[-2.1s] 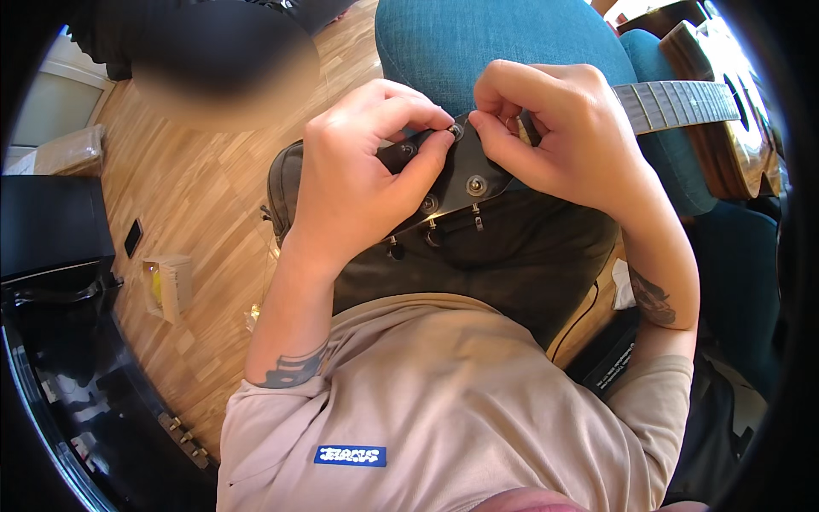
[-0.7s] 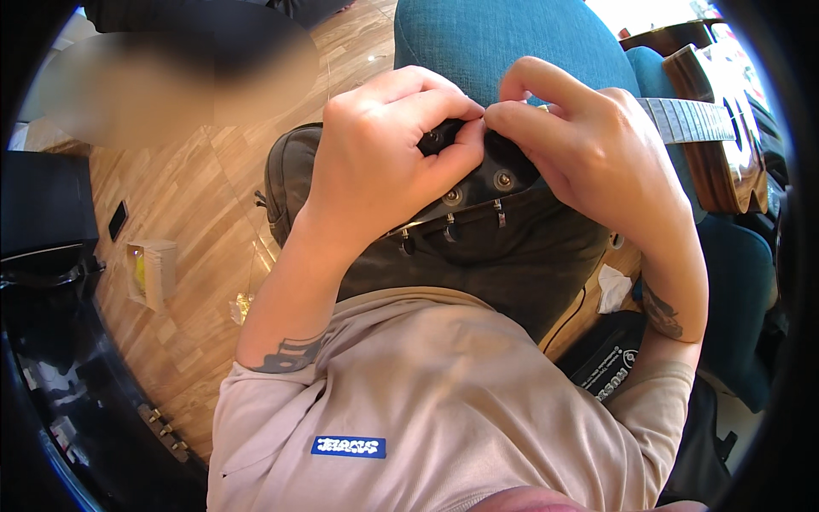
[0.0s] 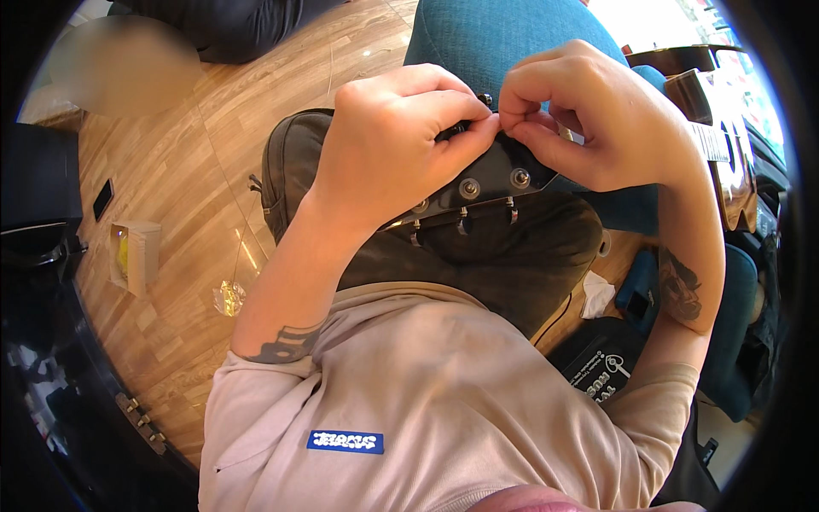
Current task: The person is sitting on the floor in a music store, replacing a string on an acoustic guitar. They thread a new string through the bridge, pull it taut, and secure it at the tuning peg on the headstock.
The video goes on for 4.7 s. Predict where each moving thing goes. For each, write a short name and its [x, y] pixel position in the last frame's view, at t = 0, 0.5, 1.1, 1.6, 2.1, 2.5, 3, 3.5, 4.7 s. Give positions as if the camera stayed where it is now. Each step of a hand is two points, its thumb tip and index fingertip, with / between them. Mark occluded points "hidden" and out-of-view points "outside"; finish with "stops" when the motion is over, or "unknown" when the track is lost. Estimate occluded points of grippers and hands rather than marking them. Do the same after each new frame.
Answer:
thin metal guitar string: [499, 120] [495, 118] [482, 111] [492, 98] [519, 106] [518, 126] [525, 131] [532, 123] [535, 122]
left hand: [485, 120]/[479, 111] [483, 125]/[480, 113] [475, 112]/[463, 105] [479, 122]/[481, 111] [488, 123]/[492, 110] [487, 124]/[494, 107] [521, 148]/[518, 127] [513, 122]/[523, 109] [494, 112]/[505, 100]
right hand: [537, 126]/[531, 126] [531, 123]/[523, 127] [502, 108]/[498, 110] [501, 90]/[500, 92] [539, 101]/[541, 103] [554, 137]/[543, 129] [543, 131]/[533, 113] [565, 134]/[562, 122] [566, 129]/[564, 120]

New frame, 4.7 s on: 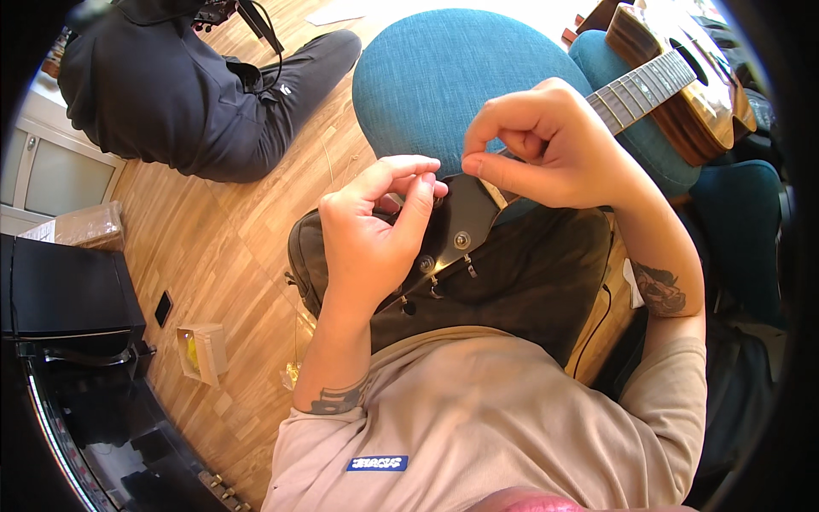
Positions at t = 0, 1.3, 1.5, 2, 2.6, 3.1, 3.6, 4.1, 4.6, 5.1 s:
thin metal guitar string: [458, 170] [448, 181] [440, 179] [432, 195] [432, 191] [433, 203] [446, 199] [440, 200] [437, 191] [432, 183]
left hand: [425, 176]/[432, 162] [426, 190]/[427, 176] [424, 204]/[419, 188] [431, 205]/[420, 195] [425, 207]/[422, 194] [416, 226]/[408, 215] [440, 213]/[433, 205] [447, 210]/[433, 211] [428, 206]/[429, 198] [426, 211]/[425, 201]
right hand: [479, 165]/[478, 157] [470, 161]/[476, 159] [466, 162]/[463, 165] [450, 191]/[456, 187] [450, 183]/[487, 193] [458, 199]/[495, 213] [452, 190]/[464, 172] [447, 193]/[460, 183] [455, 188]/[484, 197] [435, 180]/[448, 180]

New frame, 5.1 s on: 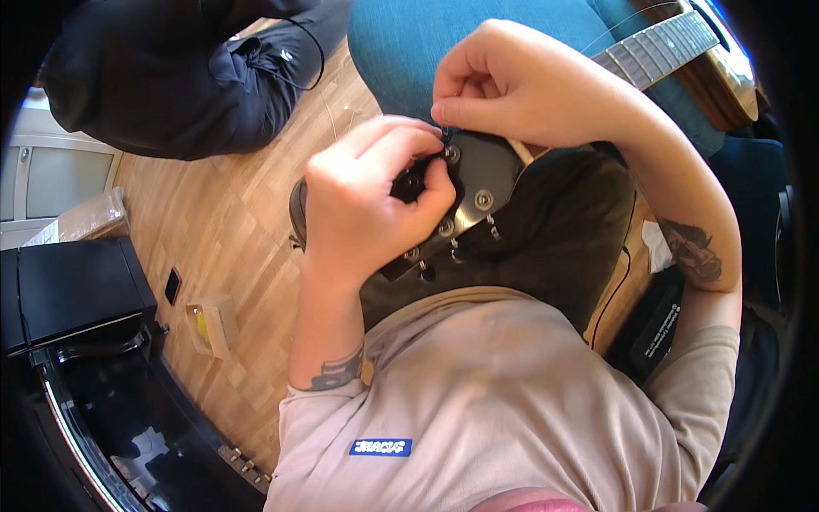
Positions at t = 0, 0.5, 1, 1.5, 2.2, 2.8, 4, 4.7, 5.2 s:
thin metal guitar string: [439, 124] [424, 121] [429, 145] [429, 144] [429, 144] [412, 143] [403, 127] [450, 131] [434, 126]
left hand: [433, 157]/[432, 145] [423, 126]/[415, 115] [431, 156]/[423, 151] [430, 163]/[425, 159] [431, 156]/[418, 154] [421, 150]/[411, 151] [414, 142]/[405, 129] [442, 136]/[437, 126] [437, 135]/[427, 129]
right hand: [441, 121]/[457, 122] [432, 118]/[439, 117] [440, 141]/[446, 138] [446, 140]/[451, 139] [469, 140]/[463, 135] [453, 132]/[453, 126] [439, 142]/[449, 137] [463, 151]/[478, 149] [470, 155]/[480, 152]

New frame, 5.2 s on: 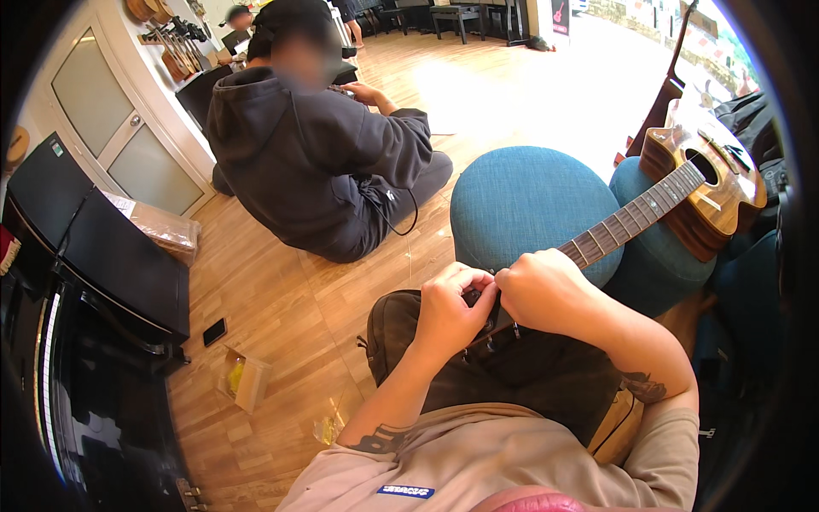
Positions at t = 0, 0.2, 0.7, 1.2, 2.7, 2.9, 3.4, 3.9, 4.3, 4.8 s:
thin metal guitar string: [495, 278] [491, 279] [482, 279] [470, 281] [510, 279] [508, 281] [500, 276] [494, 273] [510, 266] [516, 275]
left hand: [496, 284]/[490, 279] [498, 288]/[491, 286] [488, 289]/[487, 280] [476, 297]/[463, 280] [490, 290]/[497, 278] [489, 292]/[498, 281] [488, 289]/[491, 275] [486, 290]/[487, 277] [485, 287]/[490, 277] [488, 289]/[501, 273]
right hand: [513, 300]/[520, 299] [515, 302]/[520, 298] [495, 288]/[507, 284] [485, 292]/[493, 284] [526, 285]/[530, 284] [525, 287]/[532, 286] [516, 282]/[520, 280] [499, 272]/[504, 275] [525, 268]/[526, 269] [530, 274]/[528, 274]

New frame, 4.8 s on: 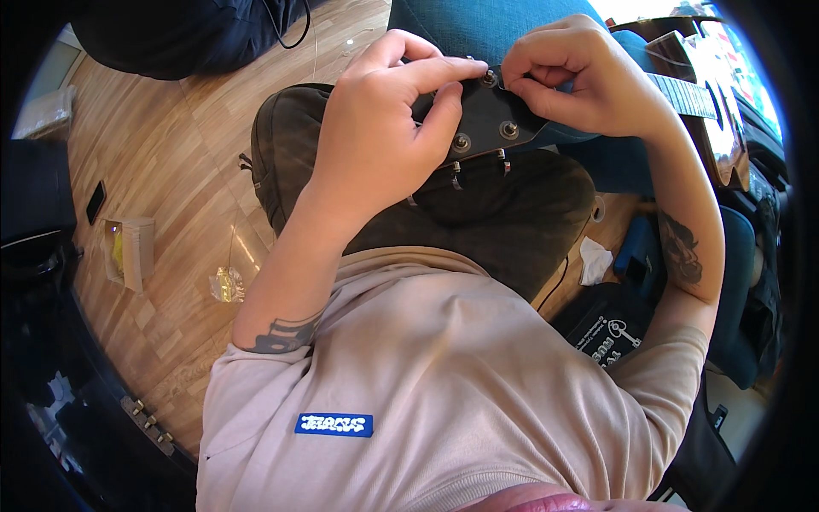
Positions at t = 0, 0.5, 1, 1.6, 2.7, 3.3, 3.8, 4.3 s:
wooden acoustic guitar: [685, 97] [685, 97] [685, 97] [685, 97] [685, 97] [694, 96] [686, 90] [660, 81]
thin metal guitar string: [502, 78] [497, 66] [499, 72] [471, 66] hidden hidden hidden hidden
left hand: [451, 87]/[478, 68] [454, 87]/[472, 70] [480, 90]/[470, 70] [460, 80]/[454, 78] [484, 70]/[489, 65] [566, 110]/[595, 38] [478, 35]/[497, 5] [486, 58]/outside
right hand: [521, 85]/[519, 83] [517, 68]/[516, 71] [519, 83]/[517, 73] [492, 68]/[491, 62] [613, 123]/[634, 77] [674, 176]/[713, 149] [729, 175]/[735, 162] [734, 135]/[735, 135]

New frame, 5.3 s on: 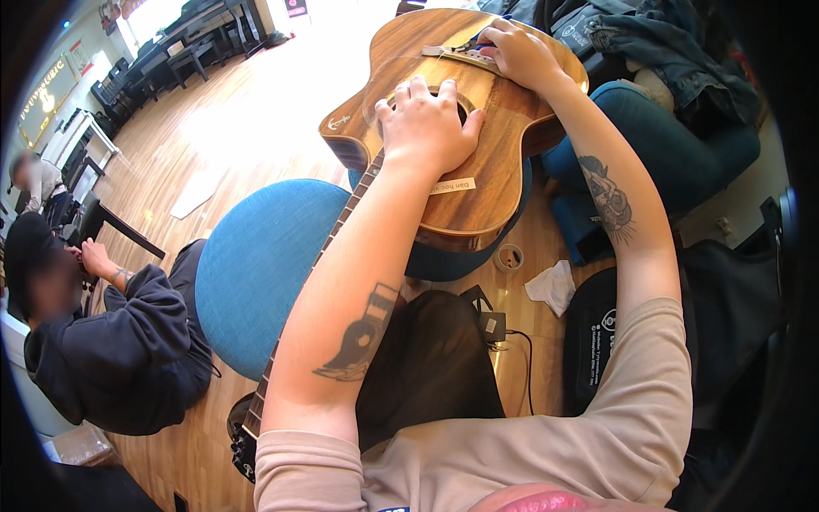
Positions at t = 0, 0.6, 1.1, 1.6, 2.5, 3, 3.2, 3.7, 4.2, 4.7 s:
wooden acoustic guitar: [375, 166] [374, 166] [372, 164] [372, 163] [372, 162] [374, 163] [371, 162] [374, 155] [429, 196] [417, 161]
black bridge pin: hidden hidden hidden hidden [476, 44] [462, 53] [460, 51] [479, 59] [535, 244] [514, 265]
right hand: [483, 47]/[484, 38] [478, 47]/[478, 39] [479, 54]/[487, 53] [479, 56]/[485, 55] [482, 47]/[486, 42] [472, 53]/[459, 51] [470, 50]/[464, 48] [487, 51]/[484, 43] [545, 248]/[544, 237] [518, 268]/[517, 266]

